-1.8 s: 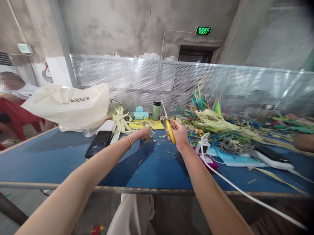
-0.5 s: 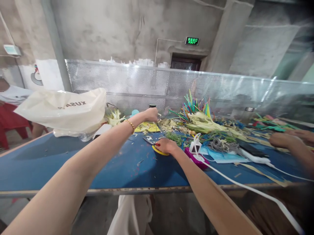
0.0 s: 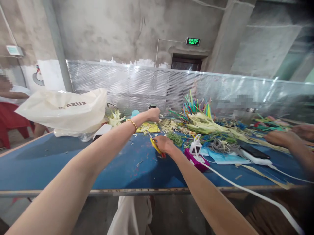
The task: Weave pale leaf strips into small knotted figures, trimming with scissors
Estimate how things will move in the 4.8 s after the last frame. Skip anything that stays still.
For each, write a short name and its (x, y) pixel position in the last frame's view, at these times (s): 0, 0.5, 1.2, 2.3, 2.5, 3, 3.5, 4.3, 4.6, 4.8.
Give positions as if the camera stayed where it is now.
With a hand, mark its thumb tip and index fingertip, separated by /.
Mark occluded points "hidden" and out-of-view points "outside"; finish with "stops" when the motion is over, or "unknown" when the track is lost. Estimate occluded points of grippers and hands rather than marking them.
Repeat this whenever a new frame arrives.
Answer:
scissors with yellow and red handles: (156, 146) (138, 141) (166, 145) (159, 145) (145, 146) (165, 144) (165, 152) (167, 149) (171, 148) (171, 148)
left hand: (157, 122)/(155, 120) (157, 123)/(156, 123) (158, 123)/(157, 121) (159, 123)/(157, 123) (158, 124)/(156, 124) (153, 126)/(153, 126) (154, 123)/(153, 125) (146, 133)/(148, 133) (148, 132)/(149, 131) (148, 133)/(146, 134)
right hand: (154, 144)/(155, 144) (136, 142)/(138, 140) (167, 144)/(168, 144) (159, 145)/(160, 144) (146, 145)/(148, 143) (165, 144)/(166, 142) (164, 150)/(166, 151) (167, 145)/(169, 144) (157, 155)/(158, 155) (157, 155)/(156, 156)

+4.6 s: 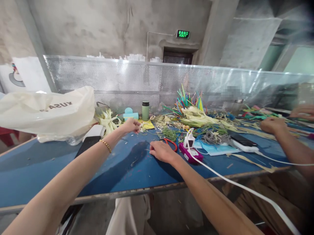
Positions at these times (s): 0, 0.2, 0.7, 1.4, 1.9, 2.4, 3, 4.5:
long pale leaf strip: (106, 139) (106, 139) (106, 139) (106, 139) (106, 139) (106, 134) (132, 127) (131, 128)
small curled leaf scrap: hidden (141, 128) (134, 131) (134, 128) (135, 136) stops
left hand: (140, 130)/(142, 129) (141, 130)/(139, 131) (135, 134)/(132, 137) (109, 125)/(111, 123) unknown
right hand: (151, 152)/(152, 152) (151, 152)/(151, 153) (135, 133)/(136, 135) (138, 126)/(140, 126) (155, 116)/(156, 115) (108, 125)/(110, 126) (132, 116)/(136, 123) (135, 133)/(137, 137)

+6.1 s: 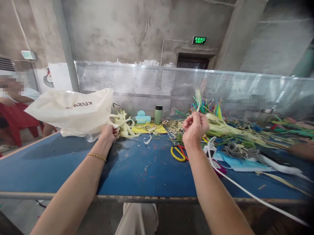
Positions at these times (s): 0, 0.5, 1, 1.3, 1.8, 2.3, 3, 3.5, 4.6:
long pale leaf strip: (198, 103) (170, 121) (149, 132) (151, 132) (151, 133) (151, 133) (156, 133) (165, 127) (151, 136)
right hand: (191, 114)/(191, 116) (167, 128)/(167, 130) (148, 133)/(150, 137) (149, 136)/(152, 138) (151, 139)/(153, 140) (150, 140)/(152, 141) (153, 134)/(153, 135) (163, 130)/(163, 130) (146, 134)/(150, 137)

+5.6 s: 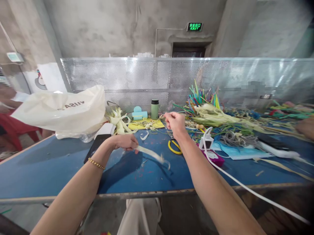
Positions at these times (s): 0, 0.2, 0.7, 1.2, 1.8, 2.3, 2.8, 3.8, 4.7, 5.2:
bunch of pale green husk leaves: (119, 121) (119, 121) (119, 121) (122, 121) (112, 97) (135, 114) (152, 109) (148, 117) (145, 117) (128, 113)
left hand: (136, 149)/(136, 153) (135, 152)/(137, 151) (110, 122)/(112, 124) (122, 121)/(124, 122) (106, 99)/(109, 100) (130, 118)/(131, 120) (149, 126)/(146, 112) (139, 130)/(140, 117) (142, 126)/(141, 120) (132, 125)/(134, 117)
right hand: (164, 113)/(165, 118) (149, 128)/(151, 133) (144, 135)/(145, 140) (144, 137)/(145, 140) (145, 134)/(147, 139) (151, 118)/(148, 121) (155, 113)/(156, 120) (150, 118)/(148, 115) (153, 112)/(154, 111) (183, 99)/(174, 97)

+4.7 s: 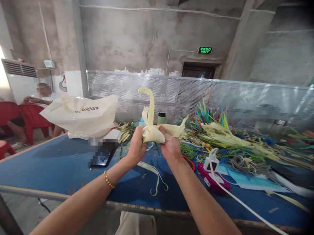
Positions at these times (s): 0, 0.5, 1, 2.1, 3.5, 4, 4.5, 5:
bunch of pale green husk leaves: (153, 130) (138, 125) (147, 134) (137, 130) (126, 131) stops
broad pale husk leaf: hidden hidden hidden (163, 135) (163, 131) (161, 133) (154, 134) (151, 137)
left hand: (148, 137)/(148, 131) (140, 135)/(142, 128) (141, 129)/(148, 142) (136, 123)/(139, 131) (131, 128)/(127, 124) (156, 144)/(151, 142) (151, 139)/(147, 143) (146, 143)/(148, 142)
right hand: (160, 126)/(161, 125) (189, 118)/(181, 115) (159, 127)/(156, 129) (154, 129)/(149, 130) (153, 132)/(153, 136) (149, 137)/(152, 140) (153, 133)/(155, 142) (148, 140)/(153, 147)

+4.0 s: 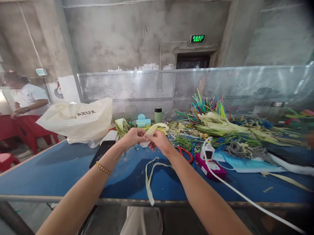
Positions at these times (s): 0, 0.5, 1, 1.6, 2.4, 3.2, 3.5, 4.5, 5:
broad pale husk leaf: (155, 129) (149, 131) (146, 134) (146, 137) (148, 134) (143, 137) (148, 136) (150, 135) (143, 126)
left hand: (151, 141)/(146, 139) (146, 136)/(143, 141) (142, 140)/(145, 139) (147, 143)/(147, 136) (145, 143)/(147, 136) (142, 134)/(141, 138) (146, 137)/(144, 143) (144, 135)/(144, 140) (138, 131)/(140, 135)
right hand: (144, 134)/(147, 137) (148, 130)/(151, 139) (144, 138)/(149, 144) (145, 136)/(148, 142) (147, 137)/(151, 141) (144, 139)/(146, 141) (150, 132)/(150, 134) (157, 124)/(157, 128) (155, 123)/(153, 133)

